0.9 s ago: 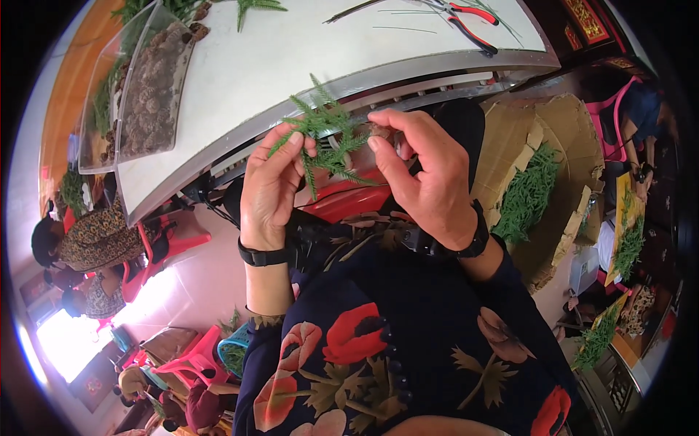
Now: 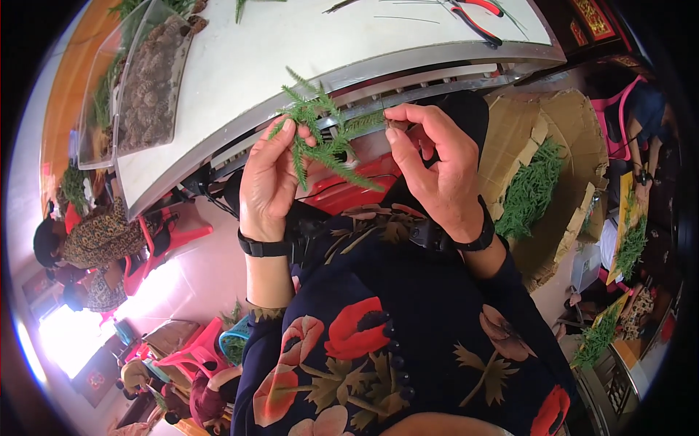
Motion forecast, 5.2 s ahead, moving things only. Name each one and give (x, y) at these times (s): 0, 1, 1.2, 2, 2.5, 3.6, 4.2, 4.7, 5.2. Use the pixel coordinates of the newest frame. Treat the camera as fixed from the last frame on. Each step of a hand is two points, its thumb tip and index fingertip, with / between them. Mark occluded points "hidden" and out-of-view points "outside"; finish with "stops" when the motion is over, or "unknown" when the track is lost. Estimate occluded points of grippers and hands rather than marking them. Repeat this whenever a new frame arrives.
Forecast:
green artificial pine sprig: (322, 133) (327, 120) (330, 120) (327, 113) (331, 113) (341, 109) (336, 123) (339, 147) (342, 151)
small brown pine cone: (398, 124) (374, 123) (379, 124) (367, 124) (351, 123) hidden (352, 148) (355, 155) (341, 159)
left hand: (283, 125)/(292, 118) (303, 122)/(305, 111) (302, 122)/(303, 107) (301, 114)/(310, 116) (307, 115)/(318, 115) (338, 116)/(339, 122) (338, 130)/(333, 127) (349, 131)/(351, 134) (332, 138)/(333, 140)
right hand: (394, 133)/(393, 115) (371, 128)/(371, 109) (376, 128)/(377, 106) (365, 128)/(367, 108) (353, 126)/(352, 106) (358, 134)/(360, 118) (357, 124)/(354, 114) (362, 126)/(353, 116) (458, 29)/outside

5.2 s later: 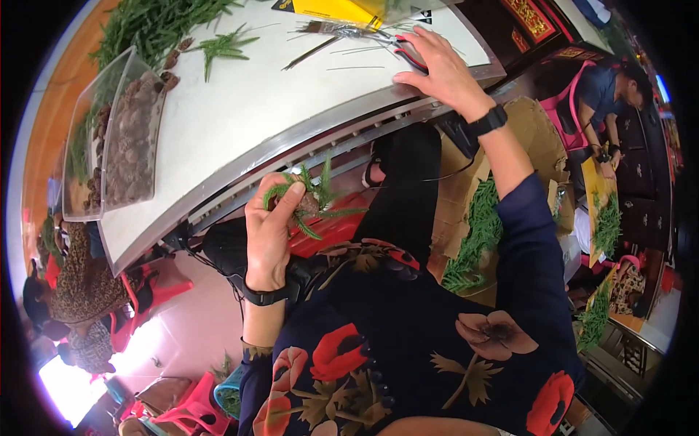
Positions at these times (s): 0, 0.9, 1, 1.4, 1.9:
green artificial pine sprig: (309, 196) (289, 199) (292, 200) (298, 197) (302, 216)
small brown pine cone: (309, 203) (293, 204) (295, 204) (306, 202) (297, 217)
red and black needle-nose pliers: (400, 46) (405, 50) (358, 105) (301, 143) (323, 160)
left hand: (299, 186)/(301, 186) (281, 183)/(286, 182) (286, 180)/(290, 180) (299, 189)/(301, 187) (281, 192)/(291, 190)
right hand: (402, 67)/(404, 34) (404, 64)/(400, 46) (366, 115)/(359, 95) (300, 171)/(300, 168) (339, 177)/(323, 156)

